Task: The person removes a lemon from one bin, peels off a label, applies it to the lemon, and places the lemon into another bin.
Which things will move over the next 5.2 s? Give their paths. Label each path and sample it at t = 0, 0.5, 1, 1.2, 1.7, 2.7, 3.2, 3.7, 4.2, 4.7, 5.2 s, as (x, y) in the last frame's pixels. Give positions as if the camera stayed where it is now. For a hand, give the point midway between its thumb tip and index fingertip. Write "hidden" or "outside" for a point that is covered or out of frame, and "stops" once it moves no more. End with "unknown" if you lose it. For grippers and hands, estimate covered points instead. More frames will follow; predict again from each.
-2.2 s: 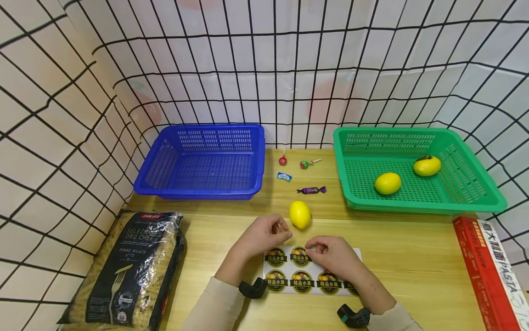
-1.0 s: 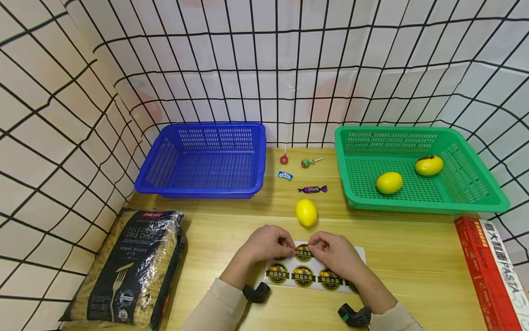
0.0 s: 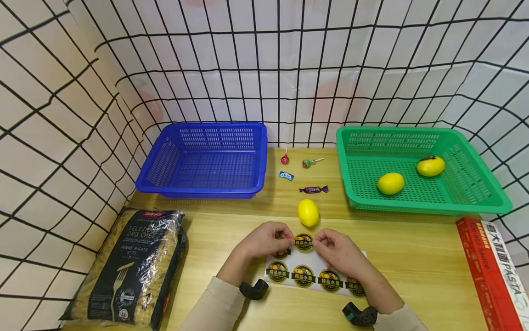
yellow lemon: (308, 213) (308, 213) (308, 213) (308, 213) (309, 214) (309, 215) (309, 215) (309, 215) (307, 205) (307, 200) (308, 200)
round black and gold label: (303, 242) (308, 221) (307, 204) (307, 205) (308, 206) (308, 207) (308, 207) (308, 208) (307, 203) stops
left hand: (297, 243) (302, 224) (302, 208) (303, 207) (304, 208) (304, 209) (304, 209) (304, 209) (302, 205) (301, 201) (309, 197)
right hand: (316, 244) (320, 221) (320, 204) (321, 202) (322, 203) (322, 205) (322, 206) (321, 207) (321, 202) (322, 199) (323, 195)

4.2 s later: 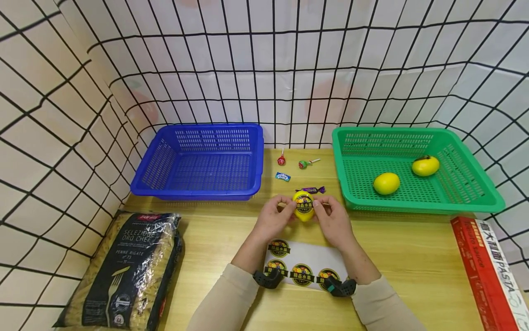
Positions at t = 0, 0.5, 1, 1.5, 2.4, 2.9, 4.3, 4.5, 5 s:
yellow lemon: (303, 206) (303, 201) (304, 201) (312, 207) (304, 211) (305, 214) (305, 218) stops
round black and gold label: (303, 204) (304, 202) (306, 205) (311, 213) (302, 217) (306, 220) stops
left hand: (299, 205) (298, 202) (305, 198) (313, 208) (314, 209) (306, 207) (317, 226) stops

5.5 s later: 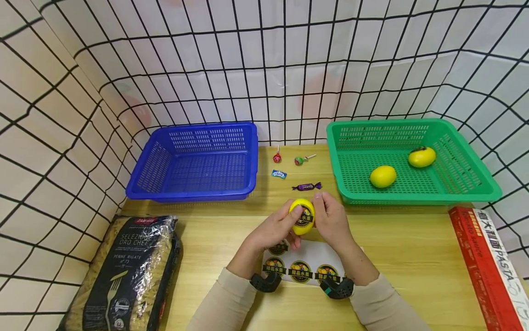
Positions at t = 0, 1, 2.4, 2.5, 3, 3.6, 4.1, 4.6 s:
yellow lemon: (301, 216) (300, 207) (348, 174) (352, 172) (361, 174) (361, 178) (357, 186) (381, 186)
round black and gold label: (303, 216) (306, 210) (357, 176) (362, 176) (370, 178) (369, 182) (375, 186) (381, 191)
left hand: (311, 211) (304, 200) (352, 173) (357, 172) (369, 173) (370, 176) (365, 174) (334, 194)
right hand: (316, 200) (360, 200) (409, 189) stops

